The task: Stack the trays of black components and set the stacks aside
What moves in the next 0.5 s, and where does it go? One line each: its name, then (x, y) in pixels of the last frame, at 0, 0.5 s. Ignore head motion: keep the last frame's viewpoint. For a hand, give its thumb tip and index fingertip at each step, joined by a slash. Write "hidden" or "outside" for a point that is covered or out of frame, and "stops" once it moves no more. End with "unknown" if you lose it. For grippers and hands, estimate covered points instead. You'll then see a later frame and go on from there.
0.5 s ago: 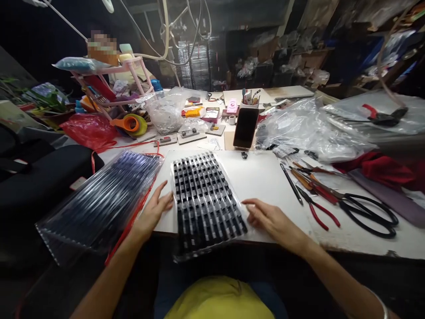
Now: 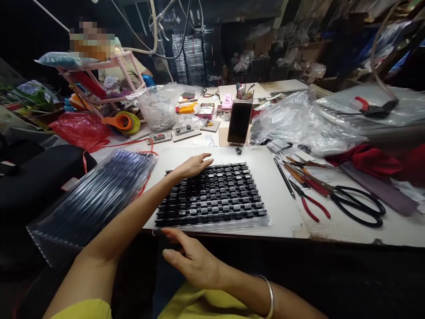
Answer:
left hand: (214, 159)/(212, 154) (143, 190)/(147, 183)
right hand: (164, 255)/(161, 230) (283, 198)/(278, 194)

